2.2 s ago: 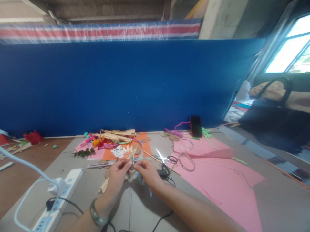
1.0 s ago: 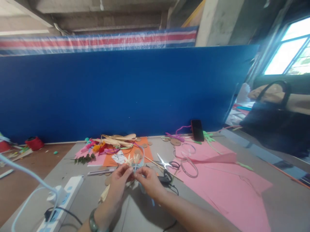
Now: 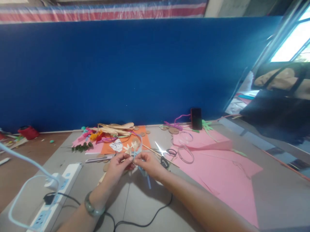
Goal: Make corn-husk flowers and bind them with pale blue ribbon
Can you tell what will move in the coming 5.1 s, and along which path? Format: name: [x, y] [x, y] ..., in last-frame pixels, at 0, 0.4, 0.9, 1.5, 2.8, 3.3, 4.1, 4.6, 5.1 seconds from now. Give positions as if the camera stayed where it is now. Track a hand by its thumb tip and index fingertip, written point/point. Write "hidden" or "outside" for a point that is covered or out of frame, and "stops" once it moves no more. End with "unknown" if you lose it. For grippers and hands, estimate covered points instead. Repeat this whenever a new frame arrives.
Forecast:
corn-husk flower with pale blue ribbon: [133, 153] [136, 151] [135, 151] [135, 150] [130, 149] [125, 145] [129, 146] stops
left hand: [133, 158]/[131, 160] [134, 160]/[135, 162] [135, 162]/[134, 165] [135, 160]/[135, 162] [129, 156]/[128, 158] [124, 154]/[124, 156] [128, 156]/[127, 159] [128, 159]/[127, 162] [129, 155]/[127, 159]
right hand: [133, 160]/[134, 164] [134, 158]/[137, 160] [135, 159]/[138, 160] [135, 157]/[136, 158] [130, 155]/[131, 159] [125, 151]/[125, 155] [127, 152]/[132, 154] [127, 156]/[133, 157] [128, 152]/[132, 155]

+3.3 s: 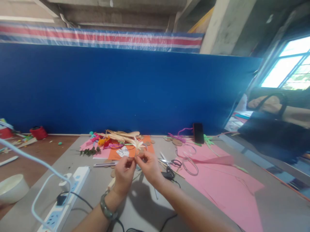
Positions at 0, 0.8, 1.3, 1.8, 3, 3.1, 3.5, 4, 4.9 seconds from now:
left hand: [134, 160]/[134, 162] [140, 161]/[138, 164] [141, 164]/[138, 168] [140, 161]/[138, 165] [139, 162]/[137, 165] [139, 162]/[138, 165] [136, 165]/[138, 165] [138, 163]/[138, 164] [139, 159]/[136, 166]
right hand: [136, 156]/[137, 161] [140, 157]/[144, 160] [143, 160]/[145, 162] [141, 157]/[143, 161] [140, 158]/[143, 162] [139, 158]/[143, 163] [138, 159]/[140, 164] [140, 157]/[141, 162] [140, 156]/[142, 160]

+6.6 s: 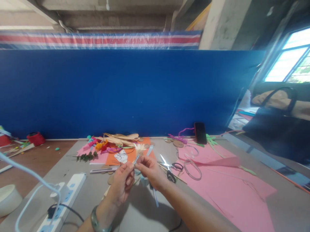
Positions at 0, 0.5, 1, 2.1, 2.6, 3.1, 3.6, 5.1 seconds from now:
corn-husk flower with pale blue ribbon: [138, 156] [138, 156] [138, 157] [137, 160] [133, 159] [131, 159] [130, 161] [131, 166]
left hand: [133, 163]/[130, 173] [133, 164]/[132, 169] [132, 169]/[133, 171] [135, 166]/[135, 169] [134, 163]/[132, 165] [133, 162]/[131, 165] [132, 162]/[130, 165] [132, 165]/[127, 166]
right hand: [136, 163]/[139, 166] [136, 163]/[140, 166] [135, 165]/[139, 169] [135, 166]/[138, 170] [134, 164]/[137, 169] [134, 166]/[136, 169] [134, 166]/[136, 169] [188, 173]/[186, 175]

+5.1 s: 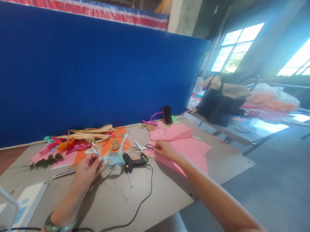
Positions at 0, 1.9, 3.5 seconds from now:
black hot glue gun: [132, 162] [132, 162] [124, 163]
left hand: [103, 156]/[99, 158] [100, 157]/[94, 157] [105, 158]/[105, 162]
right hand: [157, 150]/[156, 151] outside/[150, 225] [125, 170]/[131, 179]

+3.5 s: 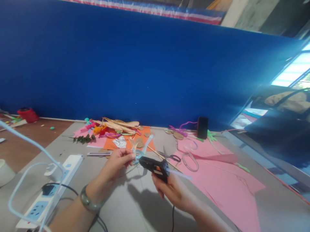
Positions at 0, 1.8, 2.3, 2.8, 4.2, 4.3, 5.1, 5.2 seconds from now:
black hot glue gun: [156, 168] hidden hidden [162, 165] [183, 173] [184, 173] [188, 173] [188, 173]

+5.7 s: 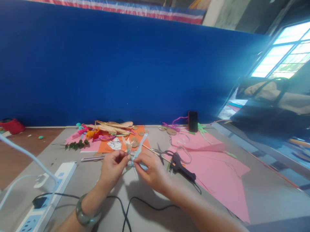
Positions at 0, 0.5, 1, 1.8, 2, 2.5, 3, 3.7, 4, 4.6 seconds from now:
left hand: [131, 156]/[128, 160] [131, 156]/[129, 159] [129, 156]/[127, 158] [130, 154]/[128, 155] [130, 153]/[128, 154] [129, 154]/[127, 154] [131, 154]/[130, 154] [134, 156]/[129, 159] [135, 158]/[132, 157] [135, 160]/[131, 161]
right hand: [136, 162]/[135, 166] [133, 170]/[133, 173] [131, 171]/[129, 171] [127, 182]/[124, 171] [123, 188]/[124, 184] [132, 159]/[134, 161] [133, 157]/[134, 160] [136, 157]/[137, 160] [136, 158]/[138, 162] [136, 160]/[138, 166]

